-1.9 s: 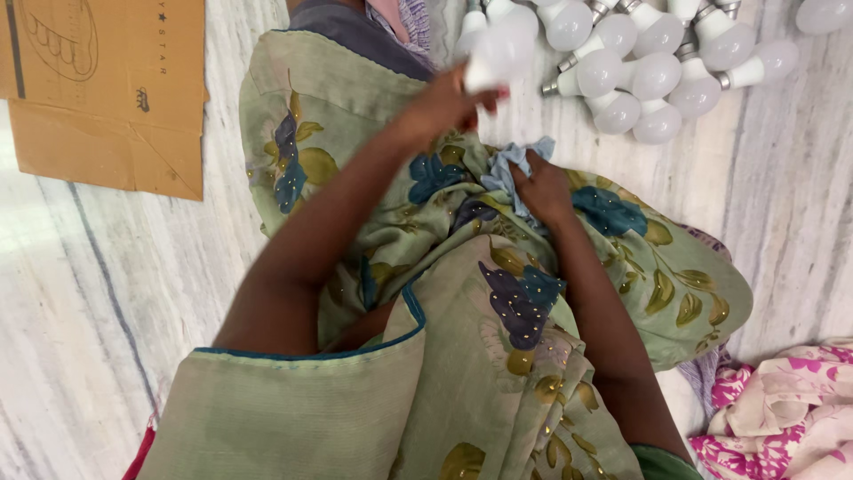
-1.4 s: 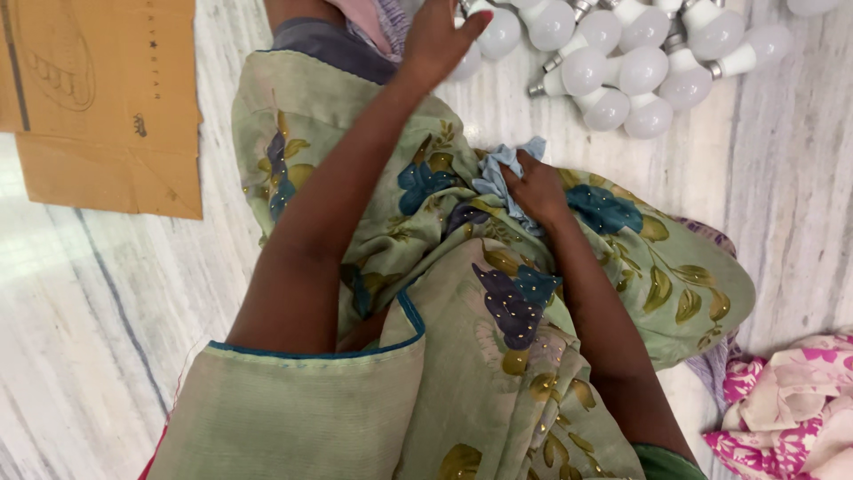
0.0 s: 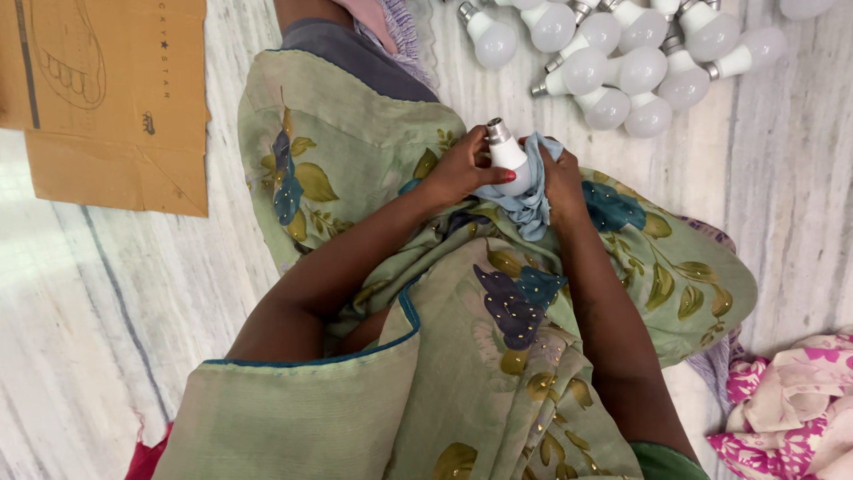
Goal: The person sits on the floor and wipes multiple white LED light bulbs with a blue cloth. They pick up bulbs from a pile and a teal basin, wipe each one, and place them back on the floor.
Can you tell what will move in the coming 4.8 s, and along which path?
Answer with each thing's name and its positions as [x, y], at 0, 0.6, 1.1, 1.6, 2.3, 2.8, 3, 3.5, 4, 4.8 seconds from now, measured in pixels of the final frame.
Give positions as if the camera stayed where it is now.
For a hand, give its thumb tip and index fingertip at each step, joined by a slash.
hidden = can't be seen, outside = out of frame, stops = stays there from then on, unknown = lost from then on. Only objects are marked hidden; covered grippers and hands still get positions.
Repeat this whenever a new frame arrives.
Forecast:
light blue cloth: [529, 197] [515, 172] [513, 170] [522, 187] stops
left hand: [513, 176]/[504, 135] [499, 149]/[492, 138] [497, 156]/[493, 137] [496, 146]/[497, 133] [506, 167]/[501, 138] stops
right hand: [538, 143]/[522, 146] [520, 157]/[525, 137] [496, 177]/[513, 139] [537, 146]/[519, 139] [541, 145]/[523, 147] [537, 148]/[523, 150] [536, 148]/[523, 150] stops

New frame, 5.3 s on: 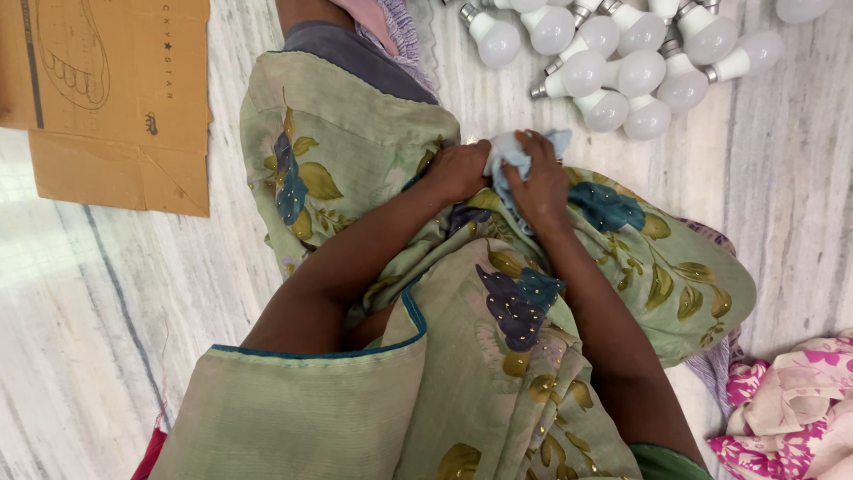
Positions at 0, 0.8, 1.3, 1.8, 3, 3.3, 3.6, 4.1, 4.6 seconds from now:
light blue cloth: [509, 163] [524, 184] [498, 195] [499, 195] [509, 191] [531, 183] [535, 170] [515, 182] [512, 151]
white LED bulb: [498, 157] [501, 172] [473, 59] hidden hidden hidden hidden hidden hidden
white LED bulb: [492, 37] [492, 37] [492, 37] [492, 37] [507, 129] [509, 173] [487, 141] [496, 188] [504, 171]
left hand: [492, 179]/[482, 154] [494, 192]/[497, 161] [493, 90]/[470, 64] unknown
right hand: [509, 164]/[522, 134] [531, 147]/[518, 144] [501, 163]/[496, 162] [500, 162]/[499, 163] [531, 137]/[519, 133] [546, 132]/[524, 126] [578, 131]/[553, 118] [522, 152]/[510, 140] [504, 167]/[510, 137]

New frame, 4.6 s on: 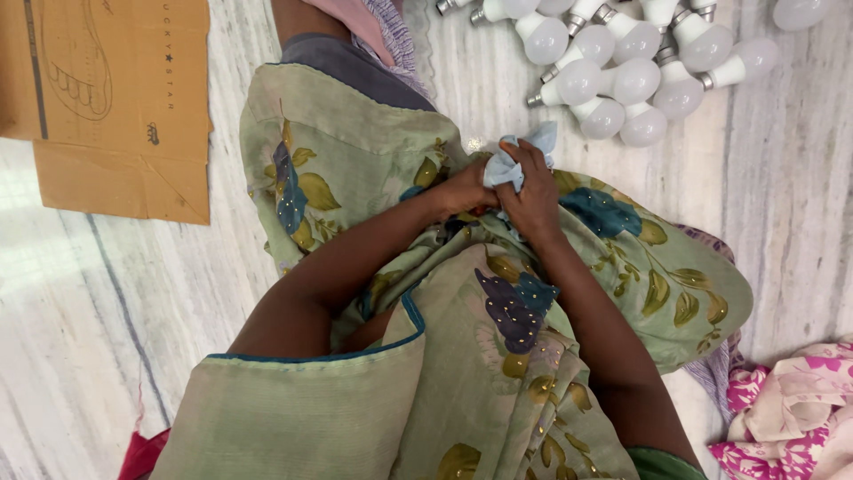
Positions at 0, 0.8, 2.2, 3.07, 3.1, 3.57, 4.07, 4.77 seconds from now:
light blue cloth: [510, 160] [511, 181] [517, 185] [516, 185] [514, 185] [524, 202] [511, 182] [504, 182]
white LED bulb: [504, 180] [498, 188] [499, 186] [497, 184] [496, 184] [511, 158] hidden hidden
left hand: [502, 205]/[508, 176] [502, 212]/[497, 163] [498, 209]/[499, 166] [500, 204]/[498, 163] [500, 201]/[497, 161] [518, 191]/[499, 131] [494, 9]/outside [468, 15]/outside
right hand: [504, 176]/[508, 146] [509, 165]/[510, 154] [517, 155]/[512, 165] [511, 155]/[514, 156] [506, 161]/[513, 154] [532, 149]/[520, 154] [540, 139]/[528, 144] [525, 146]/[515, 149]

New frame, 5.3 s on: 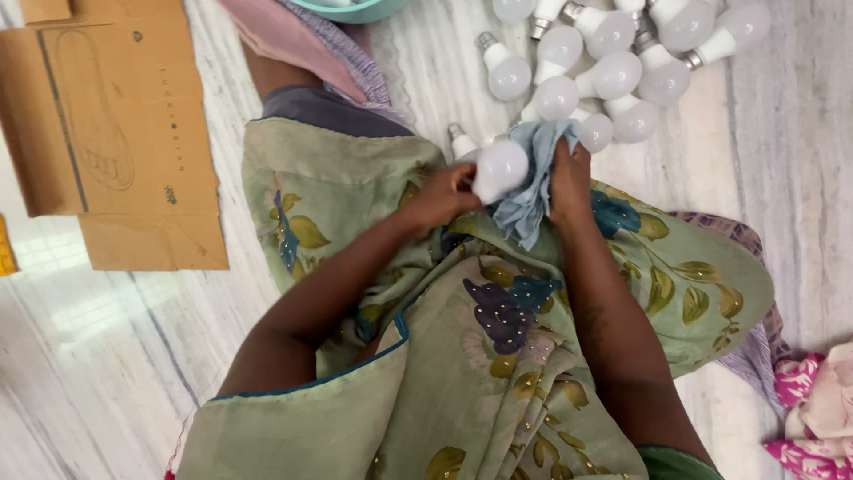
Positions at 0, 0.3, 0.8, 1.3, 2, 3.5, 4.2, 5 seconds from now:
light blue cloth: [533, 184] [502, 194] [505, 211] [495, 210] [514, 219] [489, 219] [480, 222] [482, 218]
white LED bulb: [498, 172] [484, 187] [488, 217] [485, 210] [490, 188] [443, 43] [479, 35] hidden
left hand: [483, 203]/[491, 175] [494, 215]/[494, 209] [489, 239]/[490, 208] [485, 229]/[485, 194] [499, 216]/[495, 171] [403, 43]/[370, 4] [483, 62]/outside unknown
right hand: [557, 136]/[539, 139] [502, 181]/[502, 159] [505, 176]/[495, 182] [491, 186]/[492, 178] [514, 164]/[501, 168] [480, 192]/[489, 176] [474, 196]/[483, 179] [474, 192]/[482, 175]

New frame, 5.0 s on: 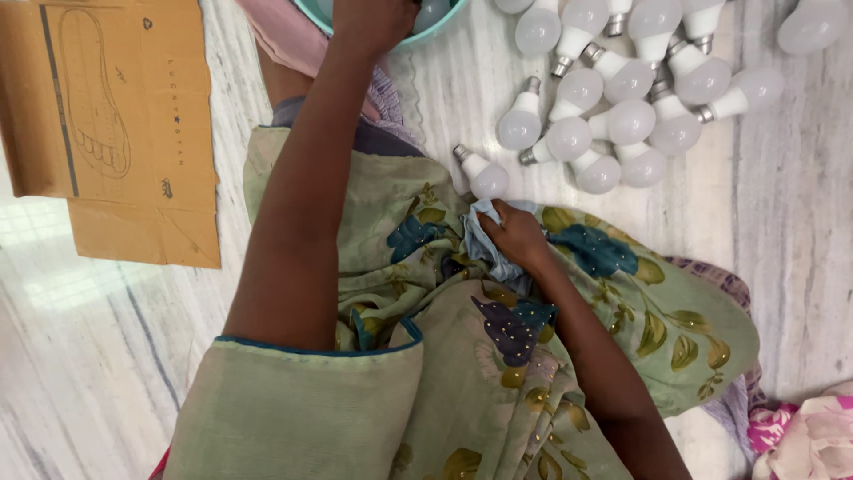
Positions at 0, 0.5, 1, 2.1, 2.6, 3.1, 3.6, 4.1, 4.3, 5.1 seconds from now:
light blue cloth: [485, 243] [483, 247] [550, 225] [518, 216] [521, 245] [507, 240] [502, 245] [496, 253] [491, 252] [512, 257]
white LED bulb: [484, 175] [485, 179] [506, 212] [492, 231] [499, 240] [495, 183] [458, 118] [413, 39] stops
white LED bulb: [521, 119] [521, 119] [521, 119] [521, 119] [521, 119] [521, 119] [521, 119] [521, 119] [541, 134] [511, 212]
right hand: [480, 216]/[488, 200] [478, 217]/[488, 210] [590, 182]/[578, 173] [488, 242]/[492, 220] [529, 203]/[510, 208] [513, 207]/[504, 211] [502, 213]/[505, 208] [492, 220]/[501, 218] [488, 223]/[496, 218] [518, 208]/[500, 201]

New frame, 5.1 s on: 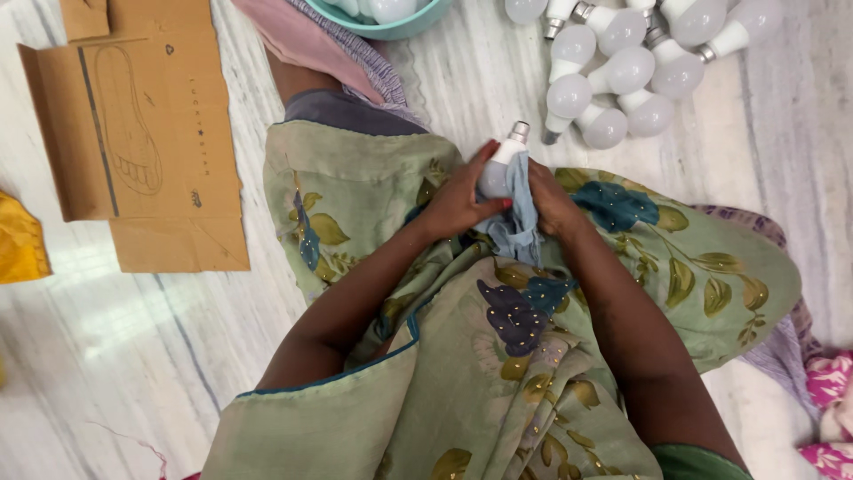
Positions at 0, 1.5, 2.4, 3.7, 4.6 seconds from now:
light blue cloth: [518, 216] [558, 179] [519, 200] [521, 212] [513, 208]
white LED bulb: [503, 164] [490, 181] [495, 166] [493, 169] hidden
left hand: [507, 199]/[490, 139] [497, 174]/[502, 160] [501, 166]/[511, 151] [510, 185]/[496, 153] [510, 110]/[499, 62]
right hand: [517, 165]/[501, 161] [592, 145]/[594, 130] [551, 158]/[524, 154] [524, 171]/[517, 169] [514, 178]/[525, 169]

